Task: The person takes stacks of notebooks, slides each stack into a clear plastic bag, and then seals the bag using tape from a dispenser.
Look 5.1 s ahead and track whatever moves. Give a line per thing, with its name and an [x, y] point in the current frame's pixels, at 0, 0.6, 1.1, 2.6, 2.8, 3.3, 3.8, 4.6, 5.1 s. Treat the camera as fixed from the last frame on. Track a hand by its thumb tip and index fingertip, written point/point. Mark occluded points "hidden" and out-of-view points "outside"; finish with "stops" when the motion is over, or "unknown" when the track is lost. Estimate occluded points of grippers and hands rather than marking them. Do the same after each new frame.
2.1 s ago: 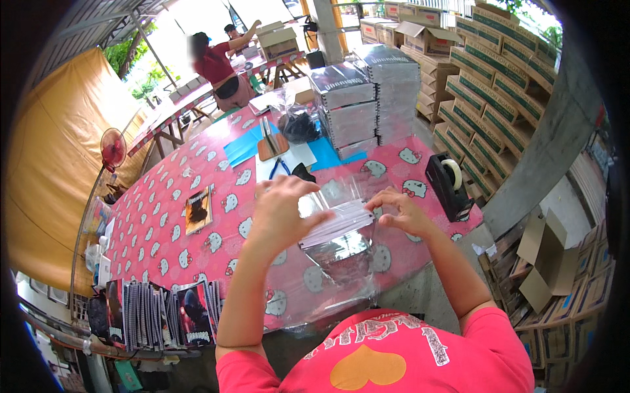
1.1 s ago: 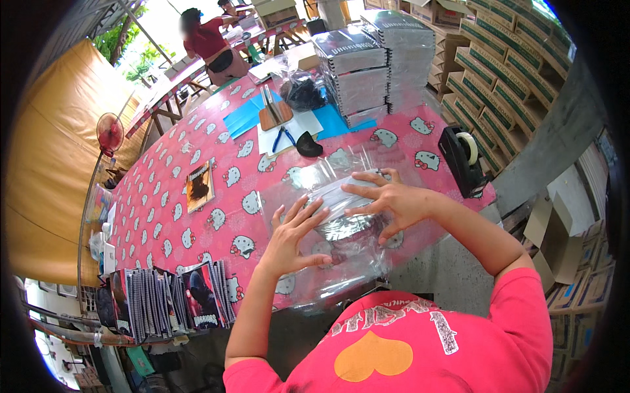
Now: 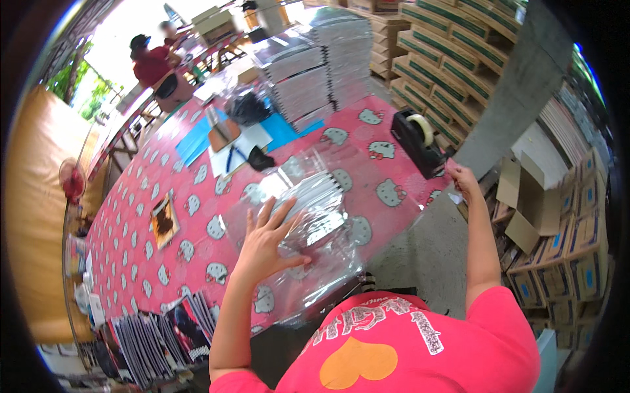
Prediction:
plastic-wrapped stack of spiral notebooks: [315, 213] [302, 215] [303, 216] [298, 221] [299, 215] [306, 218] [298, 207] [306, 229] [307, 228]
left hand: [306, 263]/[303, 213] [307, 258]/[299, 205] [241, 178]/[236, 165] [300, 214]/[284, 207] [295, 212]/[273, 189] [294, 218]/[285, 201] [279, 183]/[274, 182] [325, 264]/[284, 251] [328, 268]/[325, 256]
right hand: [447, 169]/[450, 176] [323, 194]/[335, 161] [304, 153]/[296, 146] [310, 208]/[310, 202] [315, 206]/[315, 200] [314, 208]/[313, 201] [288, 175]/[291, 168] [327, 250]/[331, 242] [336, 264]/[336, 252]

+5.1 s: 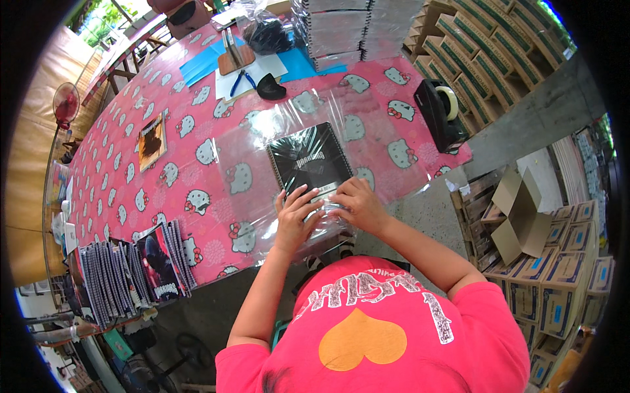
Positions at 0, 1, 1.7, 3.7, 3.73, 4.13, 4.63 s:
plastic-wrapped stack of spiral notebooks: [310, 165] [309, 166] [311, 169] [319, 57] [293, 41] outside outside
left hand: [323, 214]/[322, 201] [321, 205]/[319, 199] [319, 203]/[315, 200] [306, 81]/[265, 33] [297, 79]/[252, 33] [264, 165]/[245, 146] [231, 165]/[224, 156]
right hand: [333, 212]/[335, 199] [328, 204]/[339, 202] [458, 124]/[458, 129] [368, 58]/[366, 2] [352, 37]/outside outside outside

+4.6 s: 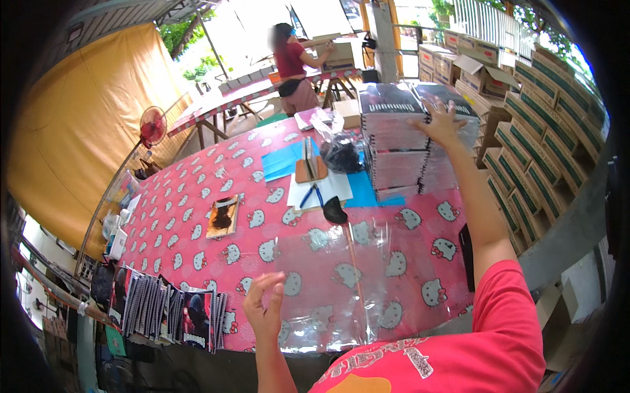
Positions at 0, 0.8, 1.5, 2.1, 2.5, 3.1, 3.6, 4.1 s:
stack of black spiral notebooks: [202, 319] [202, 319] [202, 319] [204, 318] [241, 305] [349, 276] stops
left hand: [284, 287]/[280, 278] [433, 290]/[465, 281] [150, 339]/[141, 333] [198, 341]/[190, 343] [236, 331]/[225, 306] [334, 304]/[321, 275] [337, 304]/[323, 281] [285, 287]/[312, 272]
right hand: [414, 116]/[430, 96] [458, 110]/[466, 104] [263, 262]/[259, 259] [203, 314]/[209, 312] [259, 318]/[252, 279] [365, 295]/[381, 249] [362, 292]/[381, 255] [368, 294]/[389, 261]

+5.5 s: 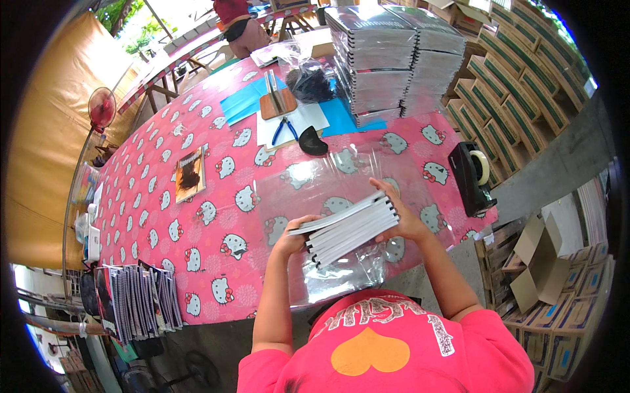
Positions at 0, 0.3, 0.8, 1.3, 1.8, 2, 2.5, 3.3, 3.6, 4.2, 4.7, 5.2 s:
stack of black spiral notebooks: [348, 229] [347, 221] [352, 230] [354, 231] [346, 209] [347, 210] [355, 198] [359, 222] [358, 213] [346, 211] [349, 206] [349, 205]
clear plastic wrapping sheet: [345, 221] [345, 221] [345, 221] [345, 221] [345, 221] [345, 221] [345, 221] [345, 221] [345, 221] [349, 213] [352, 209] [353, 209]
left hand: [316, 233]/[321, 215] [332, 267]/[306, 215] [347, 244]/[316, 220] [346, 254]/[312, 206] [335, 232]/[319, 208] [337, 232]/[318, 210] [332, 225]/[296, 185] [352, 247]/[327, 225] [352, 234]/[327, 218] [328, 204]/[329, 212] [332, 200]/[319, 213] [316, 209]/[313, 205]
right hand: [373, 241]/[375, 181] [377, 229]/[371, 191] [346, 214]/[334, 201] [382, 207]/[378, 201] [368, 233]/[377, 180] [362, 224]/[376, 181] [400, 205]/[379, 173] [379, 235]/[384, 193] [371, 229]/[375, 201] [412, 193]/[413, 192] [416, 184]/[416, 183] [403, 185]/[405, 180]

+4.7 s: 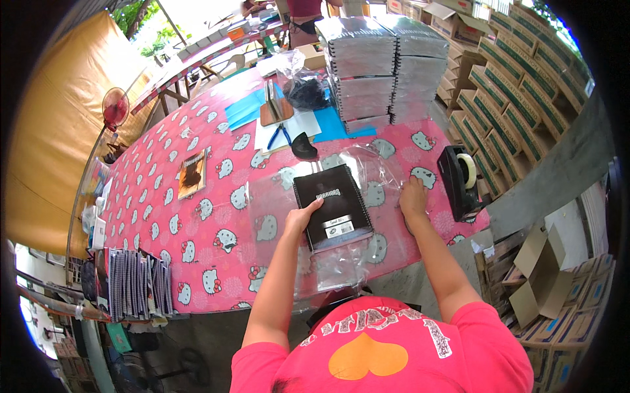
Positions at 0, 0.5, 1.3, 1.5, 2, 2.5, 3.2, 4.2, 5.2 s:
clear plastic wrapping sheet: [343, 214] [340, 214] [350, 218] [345, 220] [337, 220] [333, 219] [332, 220] [328, 227] [335, 219]
left hand: [317, 202]/[307, 215] [303, 211]/[302, 207] [362, 212]/[358, 214] [367, 213]/[363, 214] [328, 164]/[315, 152] [336, 164]/[323, 142] [328, 219]/[297, 207] [302, 216]/[301, 210] [304, 225]/[292, 208]
right hand: [403, 189]/[404, 188] [389, 189]/[391, 184] [409, 194]/[416, 195] [384, 216]/[389, 210] [342, 257]/[344, 254] [342, 261]/[343, 258] [349, 198]/[354, 189] [343, 212]/[342, 187] [321, 208]/[325, 209]

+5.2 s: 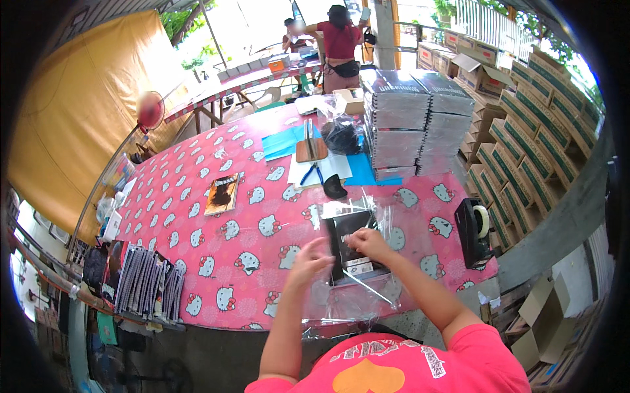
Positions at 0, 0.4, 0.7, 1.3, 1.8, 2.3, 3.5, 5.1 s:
clear plastic wrapping sheet: [356, 257] [354, 257] [339, 264] [346, 259] [344, 257] [344, 258] [347, 263] [350, 259]
left hand: [329, 259]/[319, 242] [356, 249]/[338, 236] [288, 259]/[283, 252] [360, 276]/[352, 253] [333, 258]/[329, 238] [349, 262]/[347, 239] [354, 259]/[350, 233] [335, 279]/[322, 273]
right hand: [346, 246]/[349, 247] [347, 243]/[352, 245] [348, 241]/[352, 245] [354, 243]/[355, 247] [363, 261]/[354, 253] [348, 273]/[347, 229] [492, 255]/[501, 248] [377, 275]/[385, 268]

